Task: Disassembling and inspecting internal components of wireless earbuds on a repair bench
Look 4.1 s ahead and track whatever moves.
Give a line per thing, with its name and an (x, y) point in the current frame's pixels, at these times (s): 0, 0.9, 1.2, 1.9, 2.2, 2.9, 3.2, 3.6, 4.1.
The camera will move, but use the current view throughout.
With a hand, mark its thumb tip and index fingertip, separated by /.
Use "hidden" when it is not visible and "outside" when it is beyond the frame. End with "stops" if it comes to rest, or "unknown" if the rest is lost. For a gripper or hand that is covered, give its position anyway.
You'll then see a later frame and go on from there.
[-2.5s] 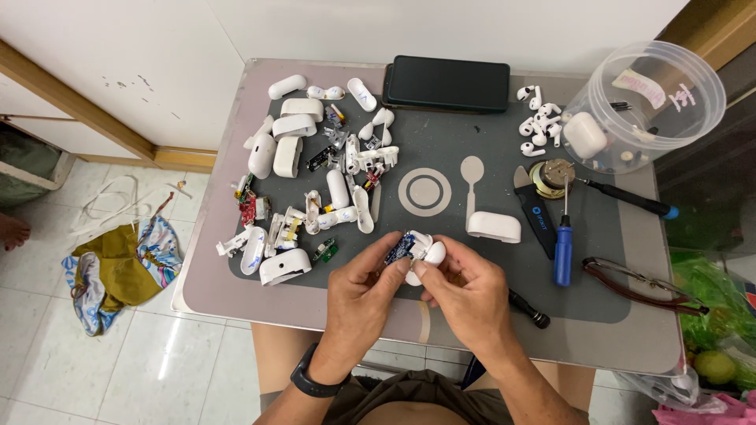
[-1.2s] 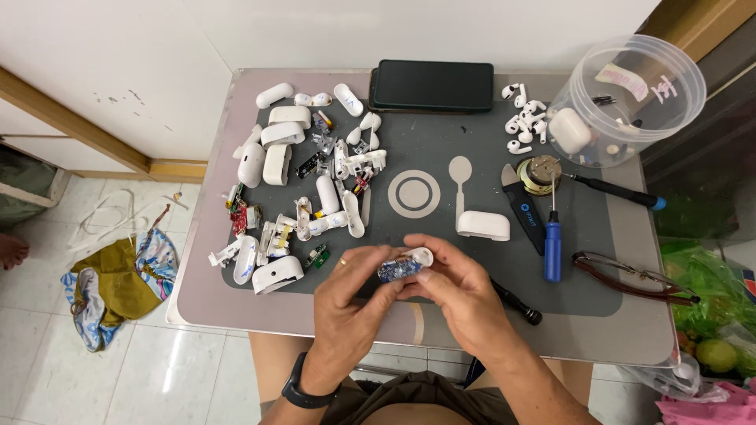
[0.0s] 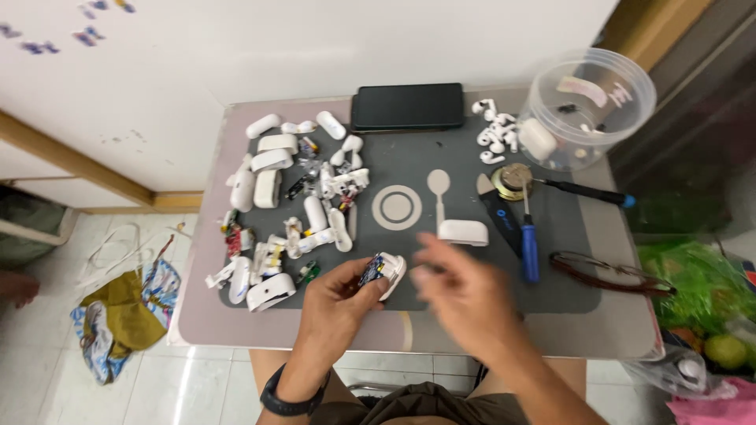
earbud case insert with blue circuit board: (383, 272) (388, 273) (389, 270) (391, 274) (389, 272) (392, 277) (389, 283) (391, 290) (386, 290)
white charging case body: (463, 233) (463, 234) (464, 237) (459, 247) (456, 238) (425, 235) (395, 254) (382, 274) (384, 272)
left hand: (383, 281)/(386, 263) (385, 287)/(384, 263) (384, 287)/(378, 257) (386, 288)/(385, 267) (382, 286)/(382, 264) (383, 290)/(375, 256) (379, 292)/(371, 249) stops
right hand: (422, 277)/(422, 236) (477, 254)/(465, 224) (477, 230)/(469, 212) (458, 257)/(445, 221) (455, 234)/(441, 210) (433, 261)/(403, 211) (400, 274)/(381, 233) (388, 272)/(362, 251) (394, 313)/(364, 247)

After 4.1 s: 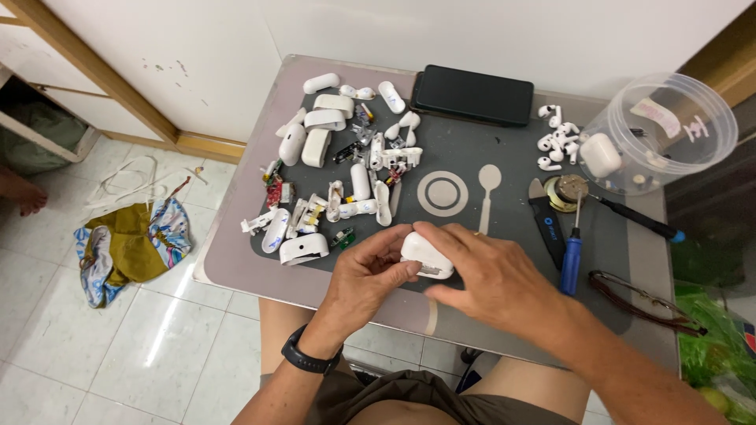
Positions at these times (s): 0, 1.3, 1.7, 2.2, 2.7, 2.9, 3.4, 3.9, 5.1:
earbud case insert with blue circuit board: (425, 270) (442, 283) (436, 278) (441, 269) (429, 285) (437, 278) (426, 283) (416, 288) hidden
white charging case body: (426, 253) (441, 270) (437, 265) (441, 266) (430, 290) (437, 281) (435, 285) (418, 291) (448, 291)
left hand: (421, 268)/(413, 226) (435, 294)/(437, 247) (436, 291)/(435, 240) (435, 284)/(437, 252) (410, 253)/(418, 257) (420, 271)/(424, 275) (416, 289)/(418, 268) (386, 276)/(394, 263) (429, 307)/(433, 265)
right hand: (430, 295)/(416, 223) (444, 287)/(441, 256) (440, 277)/(438, 252) (445, 281)/(441, 231) (421, 308)/(428, 304) (423, 300)/(427, 295) (430, 296)/(436, 293) (429, 306)/(438, 306) (462, 312)/(448, 279)

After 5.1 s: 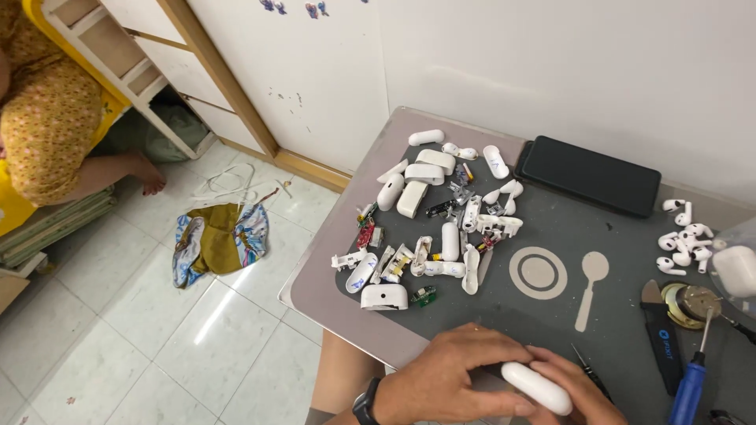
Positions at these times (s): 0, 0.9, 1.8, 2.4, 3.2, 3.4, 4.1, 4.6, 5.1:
white charging case body: (536, 388) (508, 396) (515, 384) (508, 385) (516, 381) (521, 381) outside outside outside
left hand: (526, 412)/(533, 362) (515, 357)/(526, 342) (508, 360)/(517, 347) (492, 355)/(503, 333) (503, 360)/(507, 349) (520, 378)/(525, 363) (516, 372)/(515, 366) (519, 384)/(519, 378) (503, 355)/(501, 366)
right hand: (541, 410)/(530, 368) (503, 413)/(516, 368) (508, 398)/(519, 368) (509, 396)/(528, 364) (515, 396)/(535, 357) (516, 396)/(544, 355) (736, 397)/(751, 397) outside outside/(498, 395)

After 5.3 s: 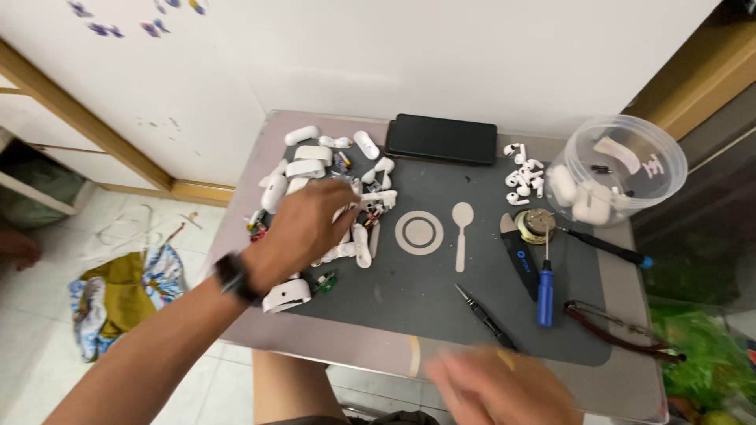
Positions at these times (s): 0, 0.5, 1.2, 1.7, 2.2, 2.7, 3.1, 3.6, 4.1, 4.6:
white case insert with yellow tape: (299, 258) (299, 258) (299, 258) (299, 258) (299, 258) (299, 258) (289, 245) (276, 227) (317, 235) (237, 250)
white earbud holder tray: (284, 262) (284, 262) (284, 262) (284, 262) (284, 262) (284, 262) (283, 252) (282, 238) (321, 261) (320, 251)
white case shell with round hole: (286, 295) (286, 295) (286, 295) (286, 295) (290, 314) (281, 311) stops
left hand: (360, 213)/(360, 202) (369, 205)/(371, 196) (304, 235)/(312, 182) (296, 318)/(252, 275) (294, 324)/(281, 302) (284, 281)/(270, 258) (295, 265)/(290, 260) (256, 221)/(268, 202) (302, 245)/(310, 216) (239, 250)/(245, 228)
right hand: (427, 355)/(428, 331) (436, 339)/(430, 321) (439, 337)/(432, 322) (437, 331)/(433, 313) (447, 315)/(442, 308) (444, 315)/(439, 308) (444, 319)/(439, 310) (445, 320)/(439, 313) (326, 265)/(327, 245) (319, 274)/(314, 244)

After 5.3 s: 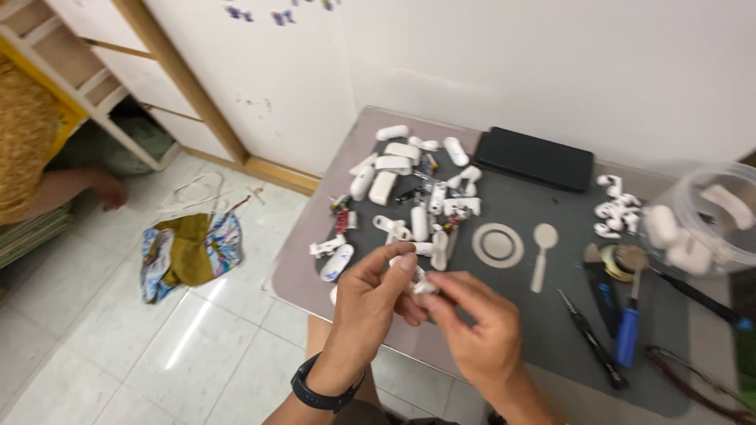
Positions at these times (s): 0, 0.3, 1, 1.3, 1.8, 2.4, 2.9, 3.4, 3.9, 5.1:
white case insert with yellow tape: (413, 277) (464, 293) (486, 311) (488, 315) (487, 315) (484, 316) (506, 325) (505, 319) (517, 303) (517, 300)
white case lid with blue mark: (455, 150) (455, 150) (455, 150) (455, 150) (455, 150) (455, 150) (455, 150) (455, 150) (455, 150) (481, 179)
left hand: (410, 258)/(417, 248) (453, 291)/(466, 284) (472, 309)/(481, 288) (478, 310)/(487, 293) (475, 308)/(484, 292) (476, 297)/(487, 294) (526, 338)/(519, 318) (518, 325)/(516, 312) (515, 310)/(505, 296) (494, 183)/(474, 175)
right hand: (431, 295)/(430, 277) (489, 297)/(474, 289) (497, 335)/(503, 311) (497, 333)/(506, 318) (496, 333)/(505, 319) (485, 339)/(499, 332) (511, 332)/(496, 307) (511, 334)/(521, 308) (533, 324)/(540, 309) (538, 320)/(537, 310)

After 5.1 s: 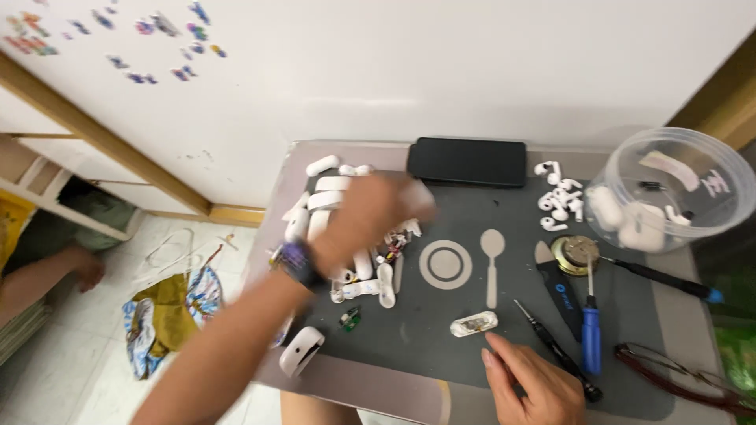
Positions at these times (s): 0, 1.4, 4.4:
white case lid with blue mark: (416, 198) (504, 275) (504, 275)
left hand: (427, 202)/(407, 196) (315, 165)/(319, 144) (293, 185)/(290, 177)

